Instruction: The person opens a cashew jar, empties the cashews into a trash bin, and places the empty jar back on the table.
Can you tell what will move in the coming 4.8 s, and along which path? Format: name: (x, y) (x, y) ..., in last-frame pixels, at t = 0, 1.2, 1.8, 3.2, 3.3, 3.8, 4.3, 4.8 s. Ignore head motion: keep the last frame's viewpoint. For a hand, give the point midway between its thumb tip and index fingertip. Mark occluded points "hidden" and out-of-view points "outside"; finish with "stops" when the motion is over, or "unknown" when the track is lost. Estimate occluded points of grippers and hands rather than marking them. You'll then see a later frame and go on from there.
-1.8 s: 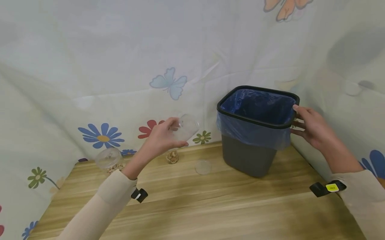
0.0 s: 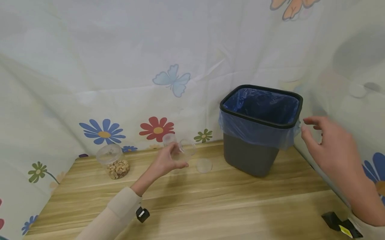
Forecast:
empty clear plastic jar: (185, 151) (188, 155) (187, 155) (187, 159) stops
small clear jar of cashews: (170, 142) (170, 142) (170, 142) (170, 142) (170, 142) (169, 153) (170, 153) (167, 156)
left hand: (182, 156) (186, 150) (187, 152) (163, 145) (165, 144) (167, 141) (168, 143) (169, 148)
right hand: (296, 124) (206, 175) (205, 171) (175, 149) (173, 146) (165, 141) (161, 139) (162, 143)

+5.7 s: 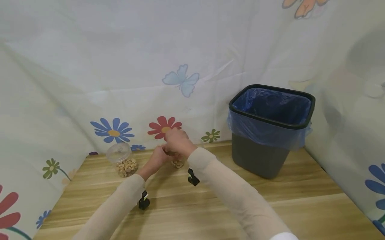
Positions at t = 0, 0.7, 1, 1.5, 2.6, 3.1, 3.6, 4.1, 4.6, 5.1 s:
small clear jar of cashews: (177, 159) (177, 160) (176, 160) (173, 165) stops
small translucent lid: hidden (173, 148) (172, 149) (166, 151) stops
left hand: (176, 153) (177, 155) (176, 155) (170, 159) stops
right hand: (167, 147) (167, 150) (164, 147) (159, 154) (161, 150) (161, 148) (160, 154) (158, 154) (160, 152) (162, 153)

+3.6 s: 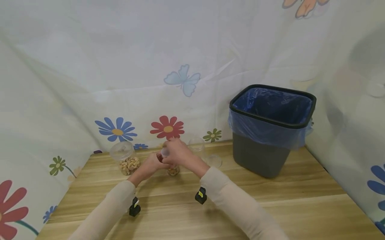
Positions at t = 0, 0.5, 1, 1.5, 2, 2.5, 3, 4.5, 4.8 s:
small translucent lid: (167, 153) (168, 153) (168, 151) (168, 152) (166, 152) (171, 144) (196, 148) (217, 172) (220, 172)
right hand: (161, 153) (160, 153) (161, 151) (164, 152) (160, 149) (162, 145) (188, 148) (212, 171) (215, 171)

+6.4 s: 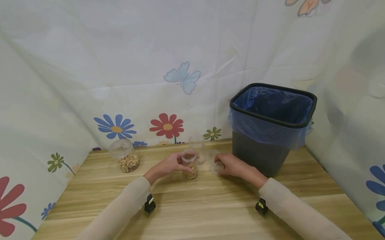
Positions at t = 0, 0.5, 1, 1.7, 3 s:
small clear jar of cashews: (190, 165) (189, 164) (184, 161) (190, 150) (211, 109)
left hand: (190, 161) (190, 161) (186, 157) (192, 149) (214, 108)
right hand: (212, 167) (212, 162) (221, 151) (299, 118) (302, 109)

